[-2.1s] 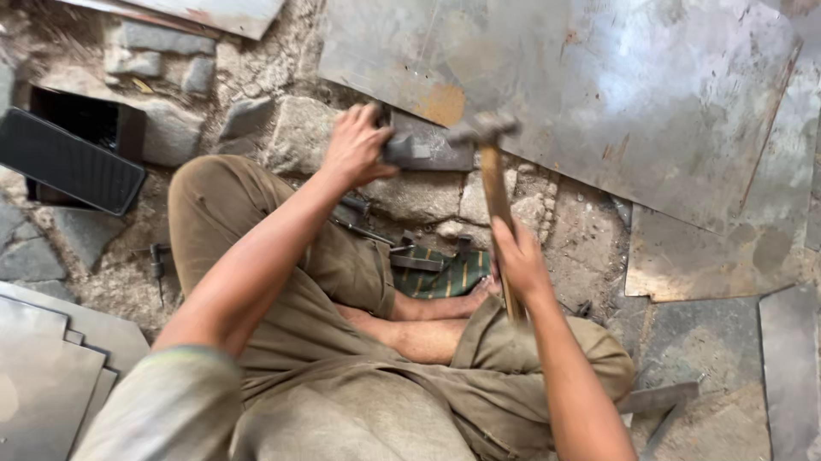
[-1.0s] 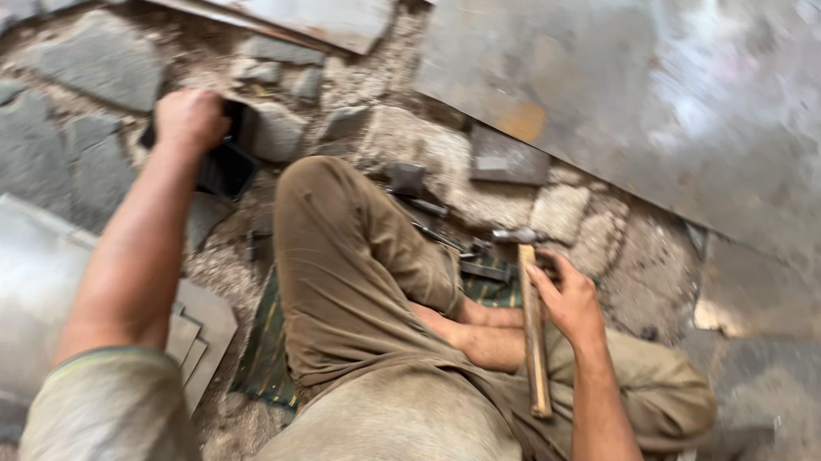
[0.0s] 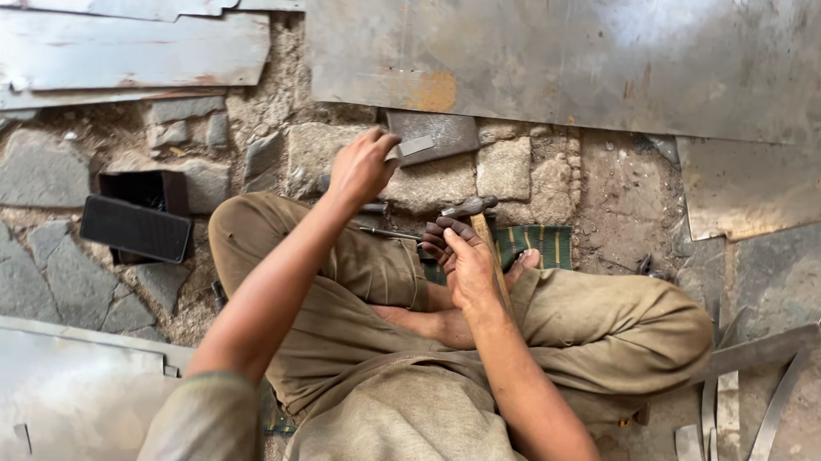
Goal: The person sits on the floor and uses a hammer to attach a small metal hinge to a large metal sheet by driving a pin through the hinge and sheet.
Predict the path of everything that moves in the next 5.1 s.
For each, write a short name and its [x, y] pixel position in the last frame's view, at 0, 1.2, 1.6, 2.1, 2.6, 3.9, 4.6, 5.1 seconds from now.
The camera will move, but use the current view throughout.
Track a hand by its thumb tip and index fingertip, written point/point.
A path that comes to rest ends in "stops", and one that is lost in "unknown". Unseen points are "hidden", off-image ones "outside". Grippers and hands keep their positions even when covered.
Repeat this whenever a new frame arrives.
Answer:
large metal sheet with rust spot: [564, 38] [572, 63] [529, 82] [520, 92] [520, 91] [524, 99] stops
left hand: [402, 166]/[399, 145] [386, 183]/[388, 176] [379, 225]/[373, 222] [378, 223]/[371, 218] [378, 222]/[371, 216] [391, 210]/[412, 182] [388, 223]/[412, 188] [388, 226]/[410, 191]
right hand: [452, 230]/[443, 221] [425, 199]/[422, 196] [412, 199]/[394, 191] [412, 200]/[400, 199] [413, 198]/[404, 196] [419, 199]/[405, 193] [436, 201]/[425, 195] [419, 206]/[410, 202]

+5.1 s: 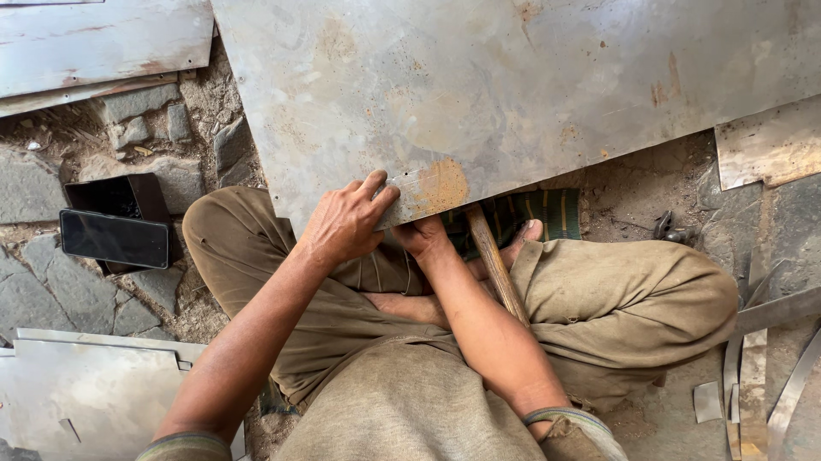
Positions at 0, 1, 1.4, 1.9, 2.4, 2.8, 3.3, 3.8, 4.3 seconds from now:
large metal sheet with rust spot: [513, 54] [512, 58] [512, 57] [508, 56] [517, 33] [486, 43] outside outside outside
left hand: [373, 229]/[392, 188] [370, 229]/[390, 186] [372, 228]/[388, 185] [370, 226]/[390, 176] [368, 223]/[393, 155] [346, 215]/[377, 160] [329, 79]/[380, 15] [352, 6]/outside [343, 7]/outside
right hand: [412, 186]/[401, 182] [415, 179]/[402, 176] [414, 178]/[401, 176] [415, 178]/[404, 175] [432, 172]/[408, 161] [431, 190]/[410, 186] [650, 35]/[643, 34] [451, 148]/[449, 71] [402, 63]/[412, 30]

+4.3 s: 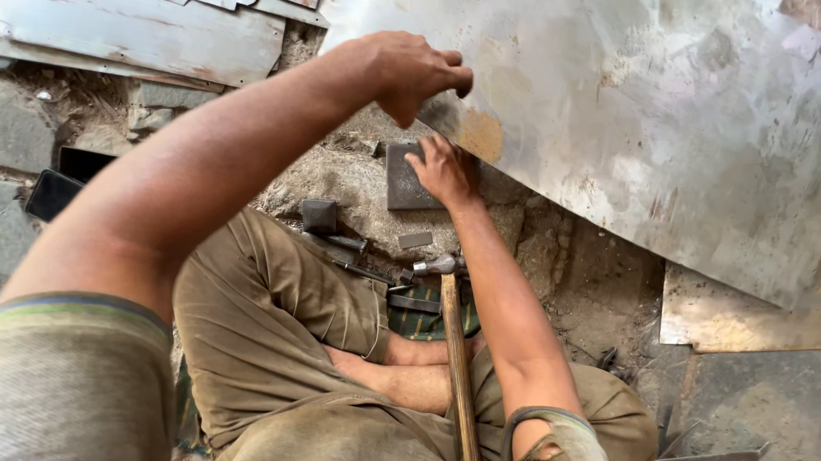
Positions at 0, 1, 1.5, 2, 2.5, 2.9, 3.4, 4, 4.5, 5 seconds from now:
large metal sheet with rust spot: [609, 102] [580, 97] [580, 104] [585, 112] [589, 132] [600, 136] [602, 144] [610, 148] [610, 138] [599, 138]
dark square steel block: [423, 175] [429, 217] [422, 168] [424, 178] hidden hidden hidden hidden [449, 188] [436, 192]
left hand: [396, 106]/[459, 88] [409, 95]/[459, 86] [401, 104]/[457, 93] [410, 123]/[455, 100] [405, 186]/[433, 165] [388, 203]/[439, 170] [386, 206]/[439, 172] [392, 203]/[453, 166] [428, 163]/[496, 133] [412, 167]/[474, 135]
right hand: [410, 159]/[425, 138] [415, 206]/[418, 204] [419, 145]/[428, 146] [439, 167]/[443, 161] [442, 191]/[438, 184] [438, 186]/[429, 176] [440, 186]/[429, 176] [461, 196]/[442, 178] [395, 160]/[402, 148] [371, 197]/[365, 179]

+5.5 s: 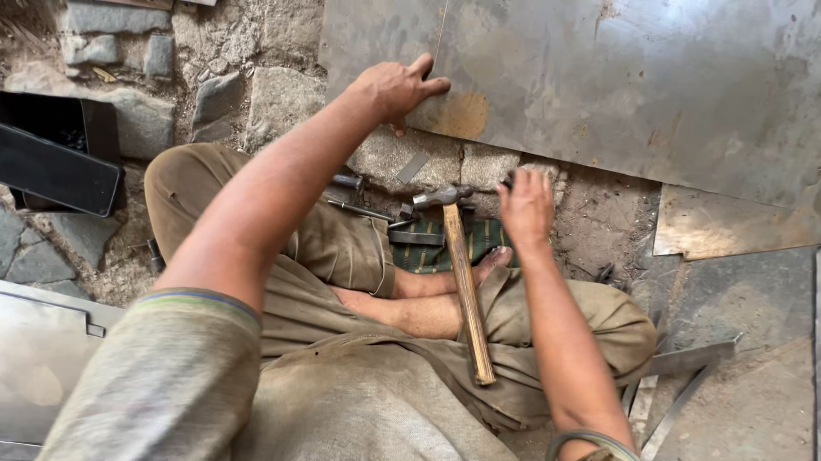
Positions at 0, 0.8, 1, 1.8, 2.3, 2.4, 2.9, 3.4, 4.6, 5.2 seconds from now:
wooden-handled hammer: [463, 277] [463, 277] [463, 277] [463, 277] [463, 277] [463, 277] [463, 277] [468, 281] [486, 145] [489, 250]
large metal sheet with rust spot: [584, 58] [561, 46] stops
small rectangular metal hinge plate: [412, 168] [468, 148] [473, 106] [434, 93] stops
left hand: [400, 134]/[448, 78] [410, 104]/[407, 59] [403, 98]/[410, 73] [420, 87]/[416, 79] [419, 92]/[418, 86] [420, 92]/[419, 84] [423, 96]/[419, 90] [431, 94]/[424, 89] stops
right hand: [494, 176]/[511, 167] [478, 152]/[493, 126] [489, 117]/[492, 101] [444, 109]/[449, 90] [442, 115]/[448, 96] [442, 114]/[448, 96] [441, 115]/[446, 95] [448, 268]/[479, 242] [490, 171]/[499, 134] [418, 214]/[430, 215]

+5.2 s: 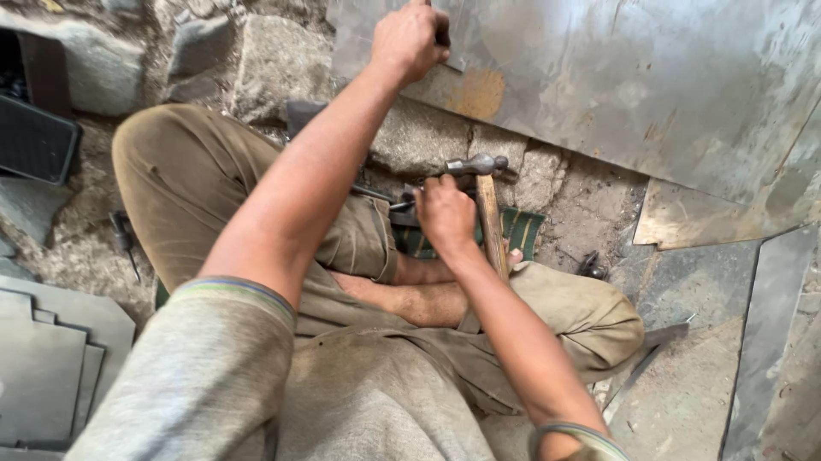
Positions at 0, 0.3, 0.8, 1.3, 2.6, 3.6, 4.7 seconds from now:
wooden-handled hammer: [493, 234] [493, 234] [493, 234] [493, 234] [768, 320] [518, 178] [522, 136]
small metal nut: hidden hidden [431, 141] [468, 66] [498, 62] stops
left hand: [447, 57]/[442, 47] [447, 58]/[440, 48] [447, 60]/[441, 49] [449, 55]/[443, 44] [445, 54]/[428, 28] [442, 53]/[430, 23] [442, 43]/[430, 13]
right hand: [420, 193]/[432, 194] [416, 182]/[429, 190] [420, 145]/[436, 133] [471, 74]/[475, 57] [614, 237]/[642, 201] [534, 219]/[541, 222] [526, 181]/[525, 175]

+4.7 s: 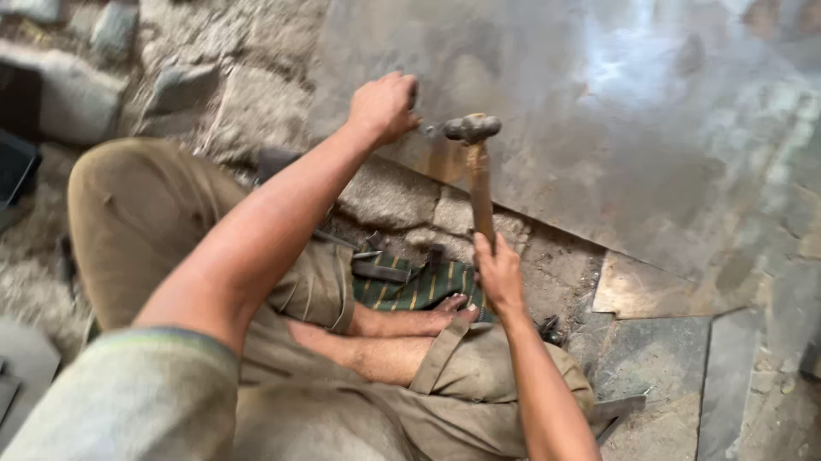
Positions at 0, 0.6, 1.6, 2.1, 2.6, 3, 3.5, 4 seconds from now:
wooden-handled hammer: [481, 199] [457, 177] [519, 116] [492, 110] [493, 139] [456, 159] [414, 315] [414, 315]
small metal nut: [465, 136] [465, 136] [465, 136] [465, 136] [465, 136] [465, 136] [465, 136] [426, 129]
left hand: [416, 118]/[407, 94] [387, 142]/[363, 108] [388, 140]/[365, 108] [394, 144]/[369, 114] stops
right hand: [484, 238]/[485, 233] [460, 216]/[467, 223] [527, 146]/[535, 126] [511, 131]/[506, 106] [509, 169]/[518, 140] [475, 198]/[482, 164] [472, 207]/[483, 201] [418, 132]/[423, 123]

